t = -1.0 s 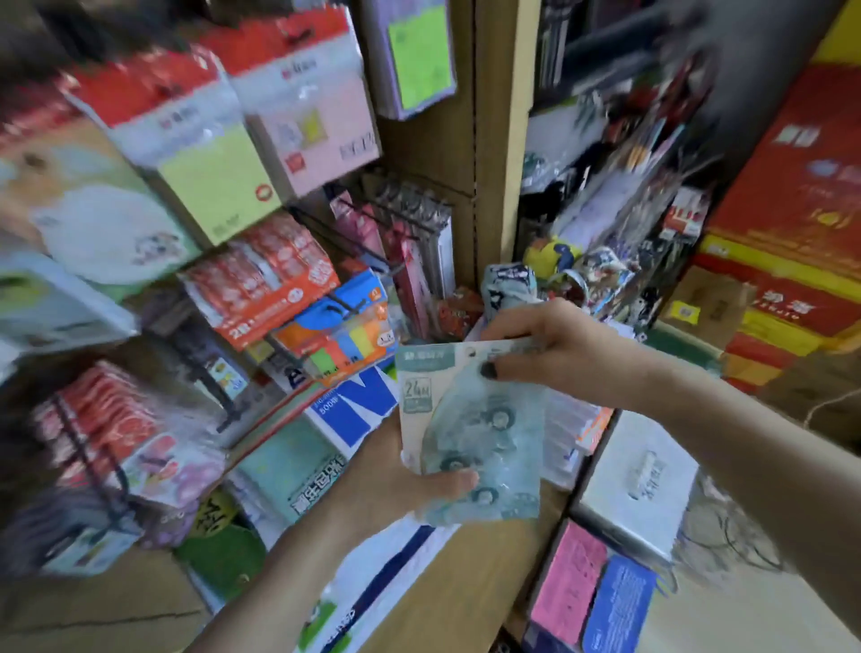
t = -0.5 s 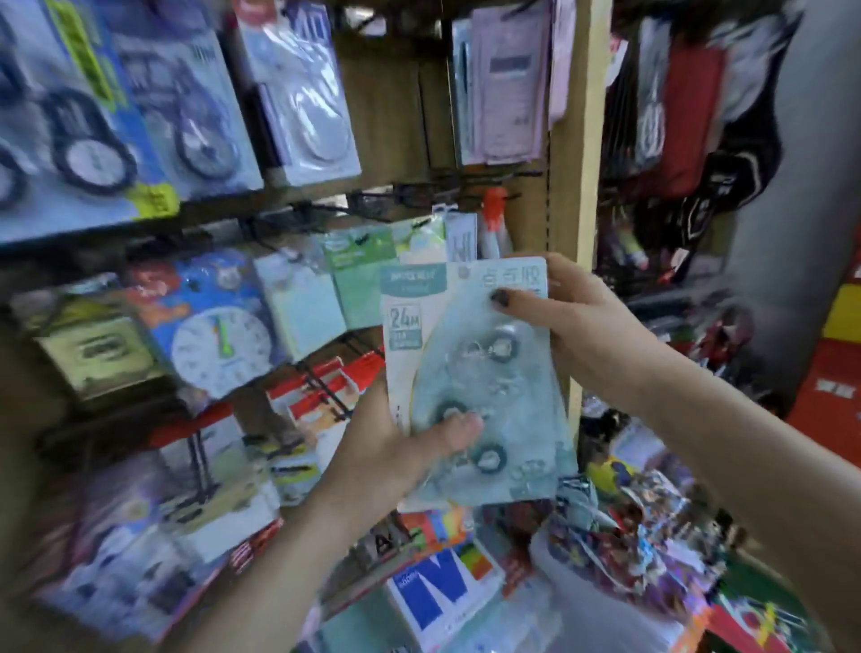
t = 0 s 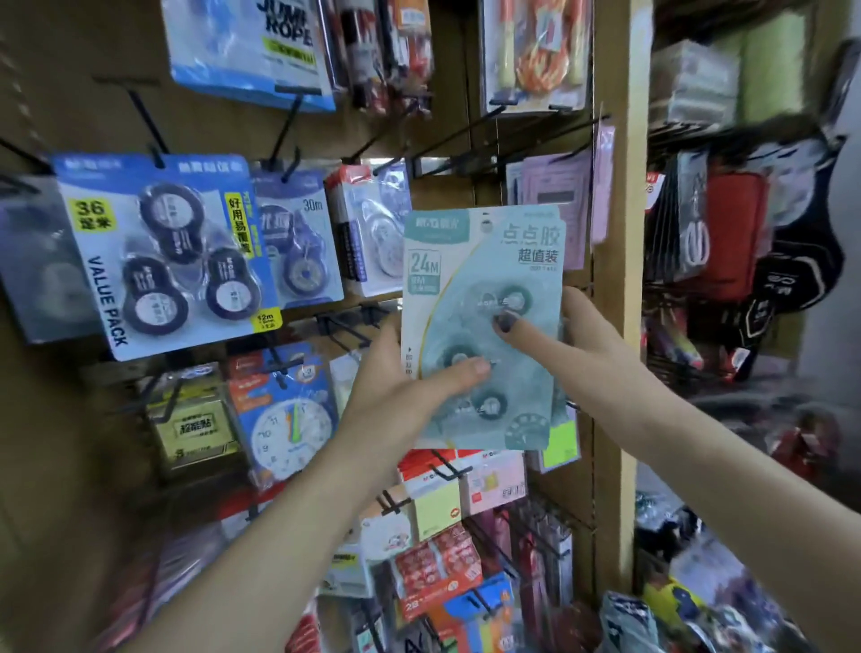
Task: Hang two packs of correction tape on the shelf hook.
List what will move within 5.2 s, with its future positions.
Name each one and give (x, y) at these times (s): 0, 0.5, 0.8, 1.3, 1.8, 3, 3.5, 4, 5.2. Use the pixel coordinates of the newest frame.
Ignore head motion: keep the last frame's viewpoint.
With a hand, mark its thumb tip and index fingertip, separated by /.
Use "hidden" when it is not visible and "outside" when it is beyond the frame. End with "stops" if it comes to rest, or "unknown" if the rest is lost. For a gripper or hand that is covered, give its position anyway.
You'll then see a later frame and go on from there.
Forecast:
teal correction tape pack: (482, 327) (510, 258) (514, 243) (509, 234) (509, 238) (480, 244) (499, 212) (498, 211) (452, 228)
teal correction tape pack: hidden (494, 227) (502, 214) (496, 208) (489, 224) (439, 207) stops
left hand: (479, 376)/(455, 321) (518, 271)/(459, 211) (521, 251)/(467, 197) (515, 238)/(461, 190) (517, 232)/(460, 205) (475, 265)/(463, 264) (503, 250)/(490, 232) (509, 237)/(486, 223) (451, 256)/(433, 265)
right hand: (508, 322)/(513, 306) (525, 239)/(514, 211) (528, 222)/(516, 198) (523, 209)/(503, 192) (518, 210)/(498, 196) (476, 219)/(476, 212) (511, 190)/(510, 172) (508, 188)/(499, 175) (443, 210)/(455, 215)

